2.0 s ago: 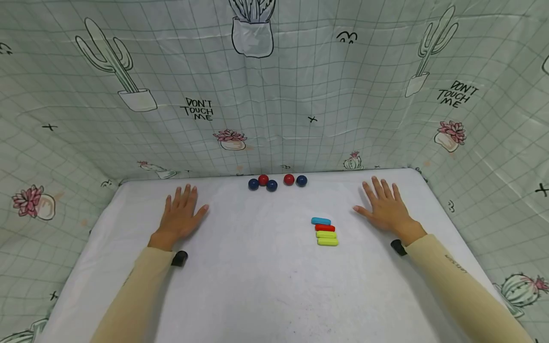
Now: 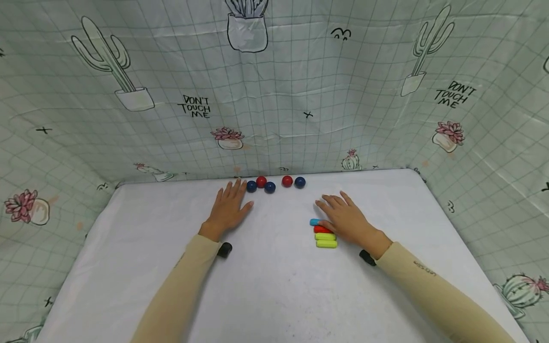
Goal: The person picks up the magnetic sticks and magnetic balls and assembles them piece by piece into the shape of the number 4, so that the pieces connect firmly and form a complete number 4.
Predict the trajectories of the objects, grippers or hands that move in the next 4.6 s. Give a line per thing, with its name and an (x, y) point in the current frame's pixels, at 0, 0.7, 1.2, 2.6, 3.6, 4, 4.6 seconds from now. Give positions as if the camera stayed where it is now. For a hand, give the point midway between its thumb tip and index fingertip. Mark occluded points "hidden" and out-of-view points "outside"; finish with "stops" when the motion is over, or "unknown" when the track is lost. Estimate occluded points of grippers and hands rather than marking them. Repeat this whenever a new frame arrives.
dark blue magnetic ball: (251, 187) (255, 185) (253, 186) (258, 221) (262, 231) (259, 231) (255, 231)
light blue magnetic stick: (318, 222) (316, 219) (315, 219) (288, 223) (276, 231) (276, 231) (272, 229)
left hand: (251, 191) (258, 188) (256, 189) (262, 221) (267, 231) (264, 230) (261, 231)
right hand: (320, 212) (317, 216) (315, 217) (287, 222) (275, 230) (283, 213) (301, 186)

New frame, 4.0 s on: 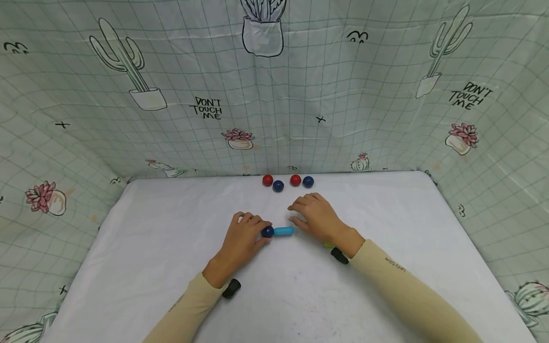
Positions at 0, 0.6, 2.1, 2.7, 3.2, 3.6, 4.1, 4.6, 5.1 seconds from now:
dark blue magnetic ball: (268, 232) (263, 231) (260, 229) (262, 231) (263, 232) (259, 232) (255, 231) (253, 228) (253, 226)
light blue magnetic stick: (284, 232) (279, 230) (276, 228) (278, 229) (279, 231) (275, 232) (270, 236) (266, 237) (260, 239)
dark blue magnetic ball: (308, 181) (308, 182) (308, 211) (298, 228) (295, 230) (292, 234) (286, 241) (278, 248) (270, 253)
left hand: (273, 231) (269, 231) (266, 228) (267, 231) (269, 232) (266, 231) (261, 230) (259, 228) (257, 225)
right hand: (291, 214) (310, 187) (307, 212) (298, 227) (293, 229) (289, 233) (282, 241) (276, 245) (272, 251)

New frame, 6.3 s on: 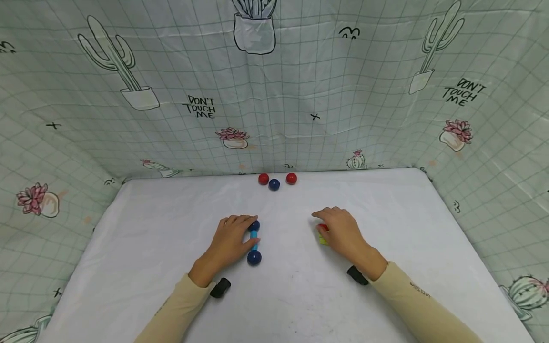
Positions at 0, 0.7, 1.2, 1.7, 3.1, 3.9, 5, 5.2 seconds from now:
red magnetic stick: (324, 227) (325, 226) (325, 224) (324, 220) (265, 253) stops
right hand: (317, 221) (328, 224) (329, 224) (326, 221) (268, 251) (270, 249) (294, 186) (293, 183)

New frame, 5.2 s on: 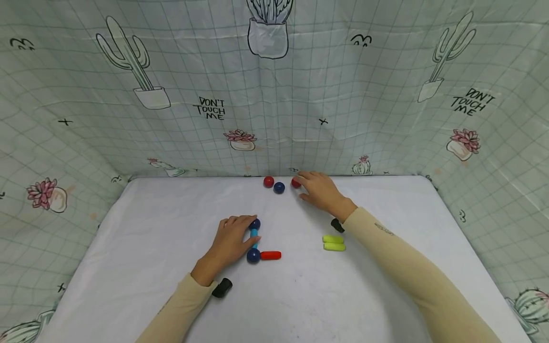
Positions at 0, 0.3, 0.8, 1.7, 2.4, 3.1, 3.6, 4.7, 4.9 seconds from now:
red magnetic ball: (296, 182) (296, 182) (297, 182) (301, 192) (298, 225) (293, 248) (287, 255) stops
left hand: (261, 226) (260, 227) (261, 230) (259, 255) stops
right hand: (299, 187) (298, 186) (299, 184) (301, 193) (299, 226) (294, 249) (288, 255) stops

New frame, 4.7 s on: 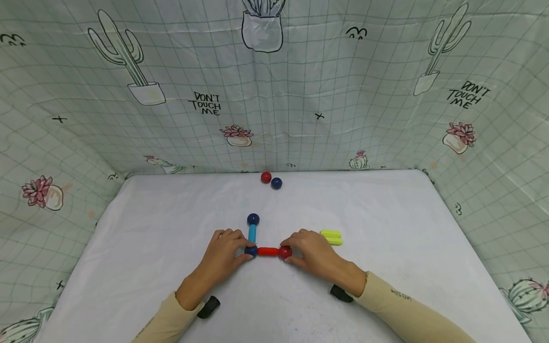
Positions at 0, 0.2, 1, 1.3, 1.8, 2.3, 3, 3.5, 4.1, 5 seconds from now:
yellow-green magnetic stick: (330, 233) (330, 233) (330, 233) (330, 233) (329, 233) (329, 230) (317, 221) (301, 222) (291, 227) (285, 233)
right hand: (285, 252) (286, 252) (316, 231) (326, 229) (329, 231) (327, 229) (315, 219) (300, 221) (291, 221) (286, 227)

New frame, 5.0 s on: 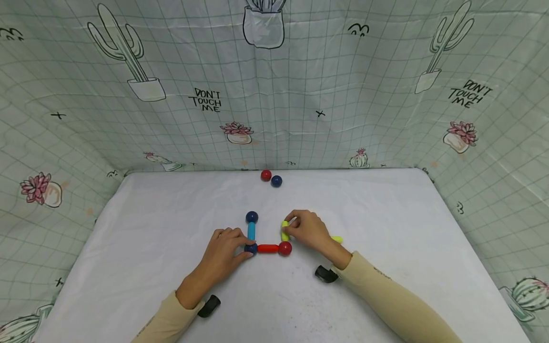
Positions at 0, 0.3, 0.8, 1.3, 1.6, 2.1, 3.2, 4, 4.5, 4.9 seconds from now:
dark blue magnetic ball: (276, 181) (276, 181) (276, 181) (276, 181) (276, 181) (276, 181) (276, 181) (278, 181) (278, 183) (283, 191)
left hand: (256, 248) (256, 247) (256, 248) (256, 248) (257, 249) (278, 244) (288, 247) stops
right hand: (286, 225) (286, 226) (286, 226) (288, 226) (292, 222) (295, 201) (284, 179) (280, 178) (278, 181) (283, 190)

